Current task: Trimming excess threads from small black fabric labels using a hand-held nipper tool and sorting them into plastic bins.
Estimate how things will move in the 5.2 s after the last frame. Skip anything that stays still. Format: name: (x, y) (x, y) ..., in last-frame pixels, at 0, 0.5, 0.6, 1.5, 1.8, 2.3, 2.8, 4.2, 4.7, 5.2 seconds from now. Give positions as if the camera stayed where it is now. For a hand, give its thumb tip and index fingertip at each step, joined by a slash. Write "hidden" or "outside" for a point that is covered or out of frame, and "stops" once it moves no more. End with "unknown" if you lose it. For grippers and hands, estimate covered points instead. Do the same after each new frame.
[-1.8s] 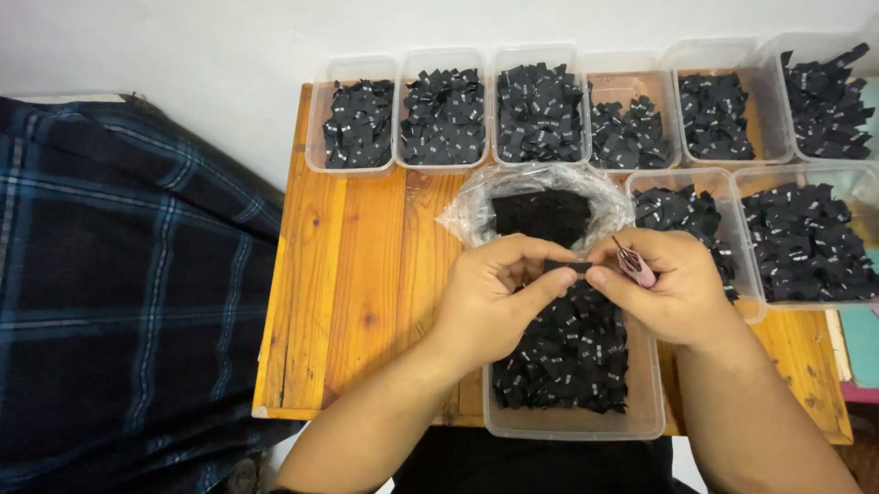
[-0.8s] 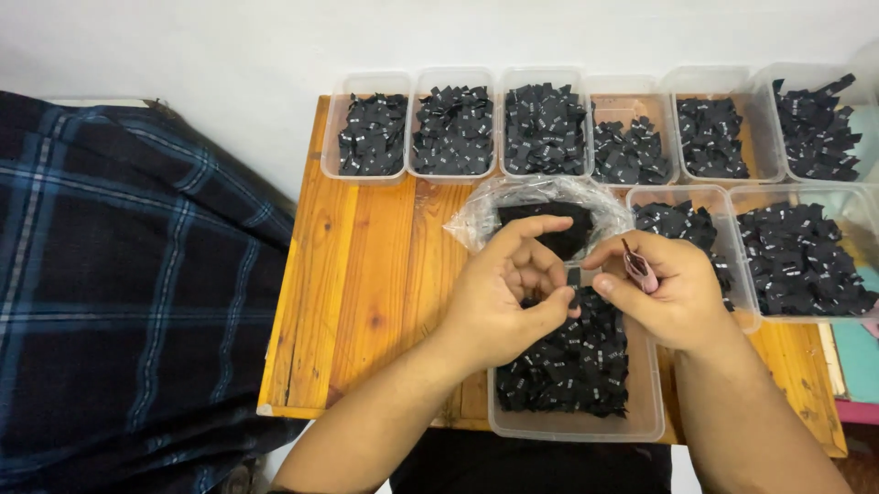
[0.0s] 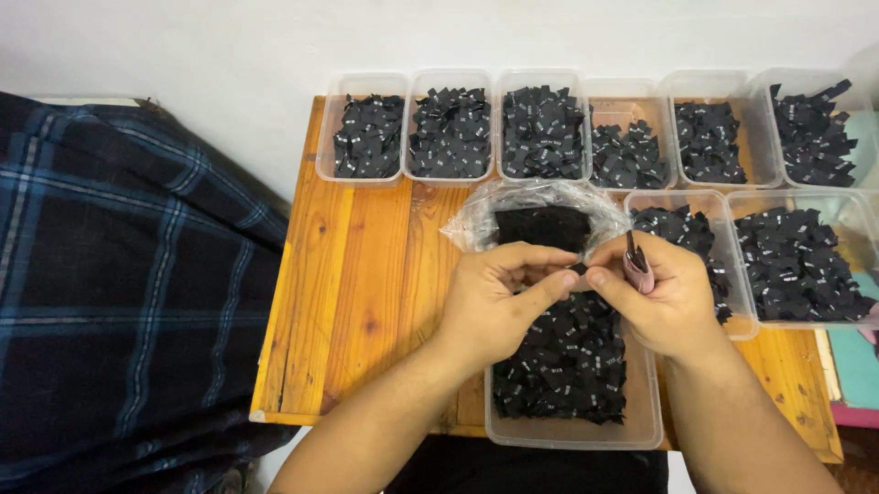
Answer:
pink thread nipper: (637, 266) (605, 267) (595, 271) (591, 281) (591, 283) (589, 283) (588, 285) (618, 263) (625, 268) (646, 271)
small black fabric label: (578, 268) (562, 261) (560, 261) (559, 268) (559, 269) (556, 270) (555, 271) (555, 270) (574, 277) (587, 272)
left hand: (575, 278)/(571, 258) (560, 265)/(559, 258) (558, 268)/(557, 261) (561, 277)/(561, 274) (559, 275)/(559, 272) (558, 274)/(558, 270) (557, 278)/(556, 278) (537, 267)/(562, 254) (565, 292)/(577, 266) (571, 289)/(573, 260)
right hand: (582, 267)/(588, 260) (609, 272)/(581, 274) (601, 279)/(578, 277) (585, 292)/(569, 290) (583, 289)/(573, 293) (580, 282)/(572, 296) (579, 285)/(574, 297) (590, 265)/(588, 259) (586, 271)/(585, 263) (613, 262)/(616, 253)

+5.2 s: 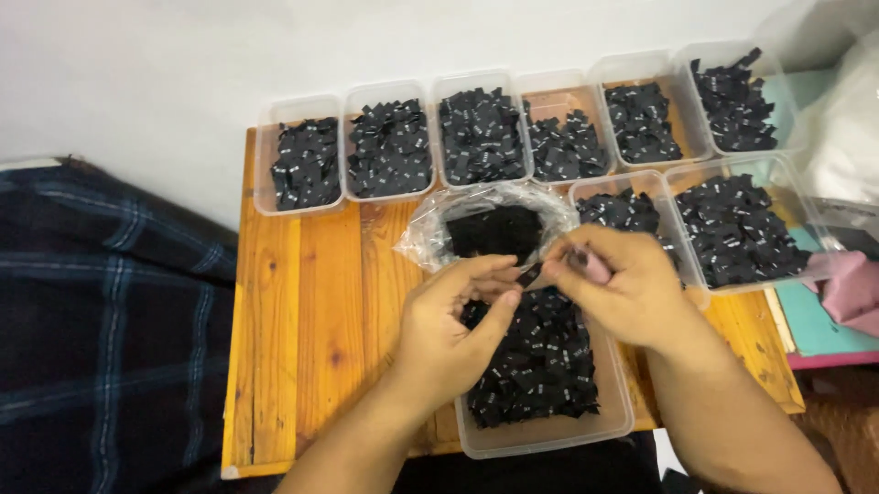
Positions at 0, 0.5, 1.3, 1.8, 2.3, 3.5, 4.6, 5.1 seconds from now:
pink thread nipper: (588, 262) (718, 116) (604, 242) (504, 340) (500, 332) (565, 254) (581, 249) (598, 249)
small black fabric label: hidden hidden hidden hidden hidden (507, 284) (380, 200) hidden
left hand: (515, 295)/(512, 265) (521, 307)/(527, 293) (436, 248)/(434, 231) (419, 238)/(416, 222) (423, 243)/(424, 225) (499, 289)/(498, 257) (365, 210)/(356, 184) (312, 196)/(305, 168)
right hand: (555, 258)/(558, 248) (693, 130)/(691, 142) (581, 258)/(580, 265) (519, 344)/(510, 339) (511, 336)/(507, 330) (519, 271)/(517, 269) (538, 257)/(530, 235) (547, 246)/(541, 231)

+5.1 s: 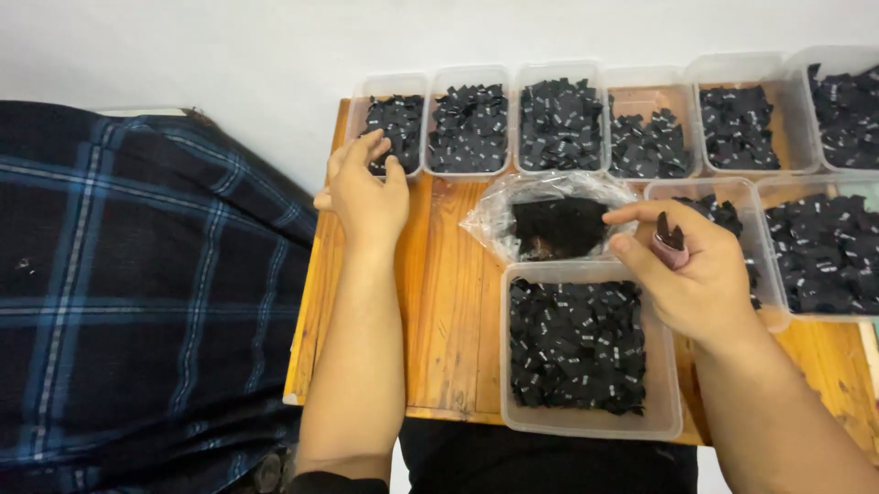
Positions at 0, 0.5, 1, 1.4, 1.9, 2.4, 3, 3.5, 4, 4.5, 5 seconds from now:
pink thread nipper: (669, 243) (662, 244) (644, 251) (644, 254) (649, 257) (643, 272) (653, 266) (659, 261) (655, 260) (648, 260) (633, 265)
left hand: (393, 162)/(391, 136) (571, 281)/(580, 285) (520, 273)/(556, 257) (534, 283)/(541, 290) (543, 275)/(548, 278) (573, 283)/(581, 277) (587, 285)/(592, 256) (571, 261)/(572, 257) (577, 265)/(577, 265) (577, 273)/(591, 255) (588, 276)/(594, 269)
right hand: (615, 234)/(611, 218) (612, 235)/(608, 225) (601, 242)/(598, 230) (599, 245)/(597, 231) (603, 246)/(602, 233) (597, 280)/(590, 270) (599, 266)/(600, 269) (607, 258)/(605, 256) (604, 255)/(602, 257) (603, 270)/(601, 278) (594, 273)/(599, 290)

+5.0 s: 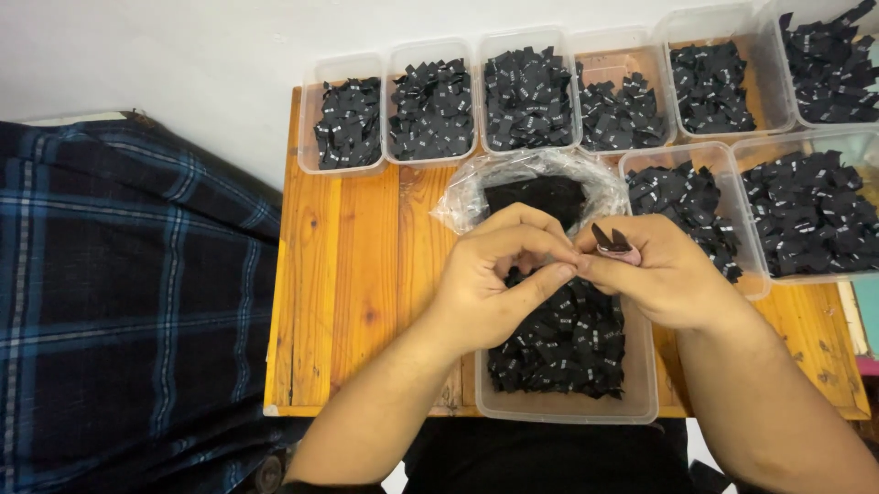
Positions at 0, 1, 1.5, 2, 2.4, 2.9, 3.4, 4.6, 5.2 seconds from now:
pink thread nipper: (615, 247) (588, 252) (588, 251) (580, 258) (597, 255) (598, 251) (594, 258) stops
small black fabric label: (560, 248) (543, 233) (543, 233) (538, 235) (527, 231) (521, 235) (531, 241) (533, 250) (532, 251)
left hand: (569, 265)/(575, 258) (535, 241)/(535, 226) (536, 241)/(537, 228) (531, 239)/(534, 229) (518, 233)/(526, 216) (513, 236)/(498, 198) (521, 246)/(498, 192) (527, 253)/(504, 197) (528, 256)/(503, 195)
right hand: (576, 258)/(582, 275) (571, 253)/(574, 247) (567, 253)/(572, 241) (568, 260)/(566, 247) (570, 272)/(574, 229) (579, 265)/(590, 229) (576, 270)/(589, 237) (577, 270)/(586, 243) (575, 273)/(584, 245)

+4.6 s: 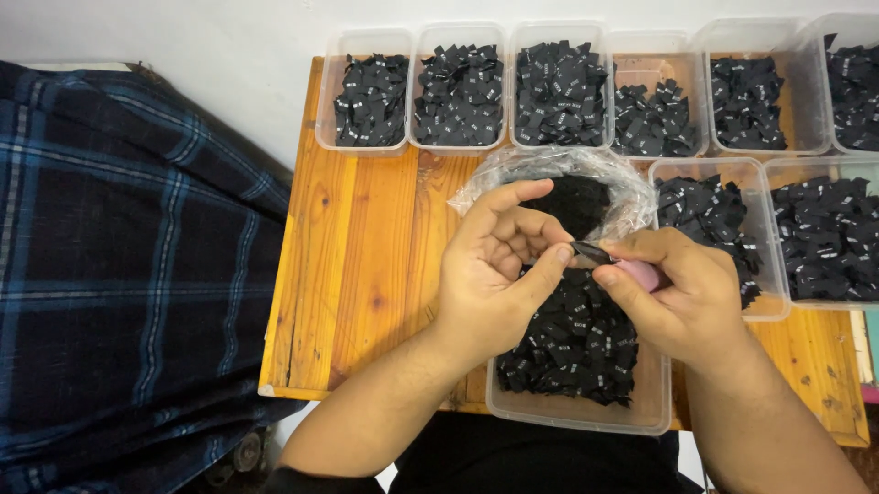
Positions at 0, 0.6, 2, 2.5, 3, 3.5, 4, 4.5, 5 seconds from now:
pink thread nipper: (621, 266) (621, 268) (637, 238) (655, 259) (660, 258) (664, 256) (609, 253) (601, 259) (600, 259)
small black fabric label: (574, 247) (574, 248) (555, 231) (592, 247) (595, 247) (592, 246) (562, 222) (556, 228) (557, 230)
left hand: (567, 250)/(549, 189) (568, 253)/(549, 186) (553, 233)/(556, 211) (580, 253)/(578, 242) (592, 259)/(598, 243) (585, 254)/(588, 244) (558, 234)/(563, 229) (551, 235)/(555, 233) (553, 239)/(559, 235)
right hand: (604, 272)/(616, 245) (602, 275)/(614, 248) (630, 253)/(626, 208) (600, 258)/(598, 241) (605, 251)/(605, 249) (616, 248)/(609, 244) (611, 263)/(592, 260) (601, 270)/(592, 259) (599, 271)/(590, 259)

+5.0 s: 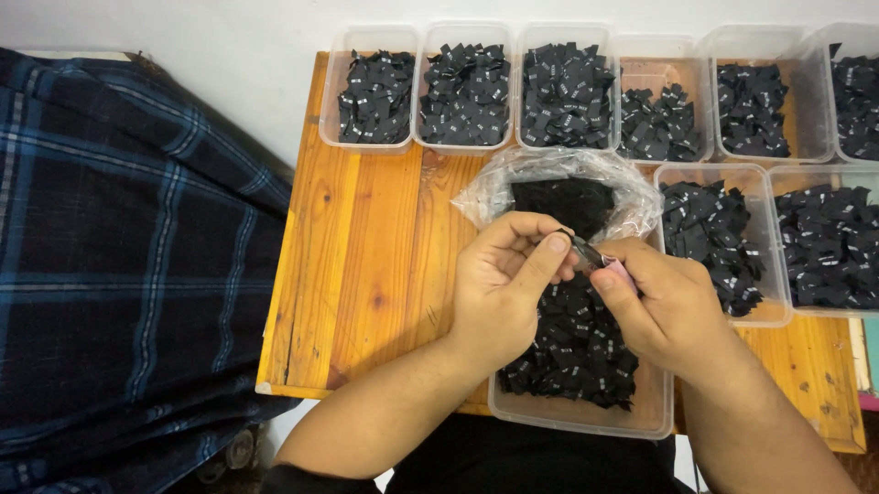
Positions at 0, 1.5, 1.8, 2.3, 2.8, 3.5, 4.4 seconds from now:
small black fabric label: (566, 232) (570, 236) (569, 234) (580, 248) stops
left hand: (562, 241)/(568, 237) (566, 244)/(570, 240) (566, 245)/(571, 239) (575, 256)/(577, 253) (577, 255)/(579, 255) stops

